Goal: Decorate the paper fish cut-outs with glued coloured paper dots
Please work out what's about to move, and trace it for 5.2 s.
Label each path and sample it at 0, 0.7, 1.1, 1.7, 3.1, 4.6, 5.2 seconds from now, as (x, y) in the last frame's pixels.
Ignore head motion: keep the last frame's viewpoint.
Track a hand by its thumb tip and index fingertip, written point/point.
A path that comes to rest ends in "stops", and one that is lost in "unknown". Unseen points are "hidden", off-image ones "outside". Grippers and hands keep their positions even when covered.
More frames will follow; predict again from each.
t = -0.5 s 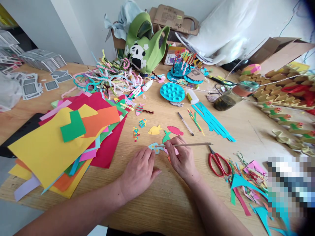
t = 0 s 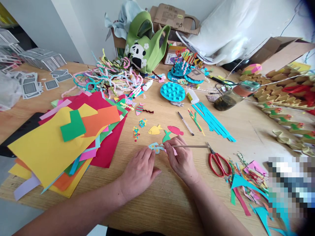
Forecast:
thin wooden stick: (183, 146) (183, 146) (184, 146) (185, 143) (183, 144) (183, 143) (186, 140)

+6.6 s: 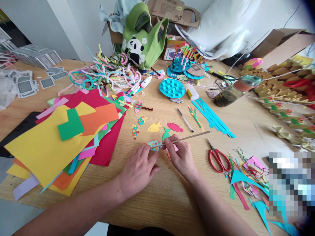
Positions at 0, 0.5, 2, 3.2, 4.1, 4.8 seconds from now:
thin wooden stick: (182, 139) (182, 138) (188, 140) (194, 138) (169, 110) (142, 106)
right hand: (165, 140)/(163, 150) (166, 140)/(164, 149) (170, 139)/(166, 145) (177, 135)/(171, 140) (166, 102)/(159, 113) (131, 111)/(136, 121)

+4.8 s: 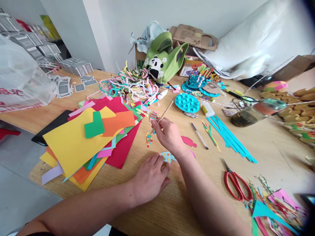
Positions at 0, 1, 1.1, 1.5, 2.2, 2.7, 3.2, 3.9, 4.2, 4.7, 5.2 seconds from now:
thin wooden stick: (162, 117) (165, 117) (170, 115) (192, 136) (185, 145) (183, 146) (183, 147) (184, 148) (187, 145) stops
right hand: (152, 120)/(154, 130) (154, 121)/(156, 130) (157, 119)/(158, 128) (178, 135)/(177, 147) (174, 146)/(175, 156) (173, 147)/(174, 156) (172, 148)/(174, 158) (173, 149)/(174, 158) (175, 147)/(176, 156) (176, 145)/(178, 156) (175, 145)/(176, 154)

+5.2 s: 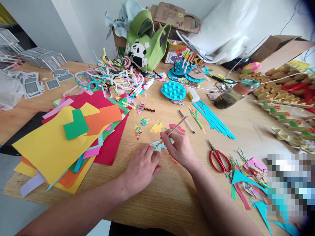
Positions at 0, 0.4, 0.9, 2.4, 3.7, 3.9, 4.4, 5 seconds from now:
thin wooden stick: (172, 130) (172, 130) (172, 129) (177, 126) stops
left hand: (159, 166)/(159, 154) (158, 164)/(158, 152) (159, 161)/(157, 151) (161, 160)/(158, 154) (159, 164)/(160, 153) stops
right hand: (162, 134)/(163, 143) (162, 134)/(164, 143) (162, 133)/(164, 143) (167, 126)/(167, 138) (168, 125)/(166, 136) stops

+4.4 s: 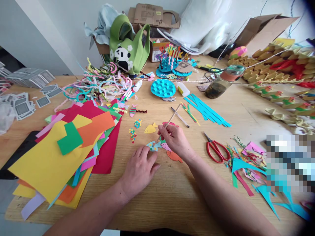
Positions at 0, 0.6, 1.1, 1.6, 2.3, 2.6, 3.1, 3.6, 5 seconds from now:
thin wooden stick: (167, 123) (168, 124) (172, 121) (184, 125) (165, 150) (165, 149) (166, 150) (173, 148) (305, 143)
light blue paper fish: (153, 146) (153, 146) (153, 146) (153, 146) (152, 148) (152, 148) (153, 148) (151, 144) (227, 120)
left hand: (156, 165)/(156, 154) (156, 164)/(156, 154) (156, 165)/(156, 154) (156, 162)/(155, 154) (152, 157)/(151, 159) (152, 156)/(151, 159) (151, 157)/(151, 159) (141, 148)/(141, 140) (155, 132)/(157, 138)
right hand: (158, 125)/(159, 136) (157, 126)/(158, 136) (161, 123)/(161, 134) (168, 122)/(161, 122) (160, 143)/(157, 145) (161, 143)/(158, 144) (162, 143)/(158, 144) (164, 144)/(162, 142) (244, 126)/(247, 117)

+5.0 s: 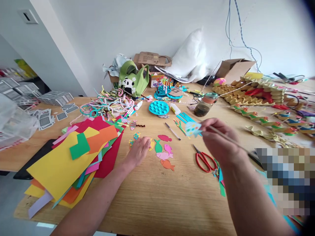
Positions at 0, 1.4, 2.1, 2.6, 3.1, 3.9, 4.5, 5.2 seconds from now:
thin wooden stick: (231, 141) (176, 162) (176, 162) (179, 158) (176, 131) (164, 127) (165, 146) (159, 144)
light blue paper fish: (192, 128) (151, 155) (150, 154) (153, 151) (157, 128) (149, 125) stops
left hand: (150, 141)/(152, 147) (152, 157)/(152, 158) (151, 156)/(151, 156) (150, 154)/(149, 149) (144, 149)/(142, 142) (147, 159)/(154, 151) (151, 164)/(155, 164) (152, 158)/(149, 153)
right hand: (202, 132)/(204, 127) (162, 159)/(162, 154) (162, 158)/(162, 154) (164, 152)/(165, 150) (166, 128)/(167, 127) (163, 124)/(162, 122) (157, 141)/(153, 143) (156, 140)/(151, 141)

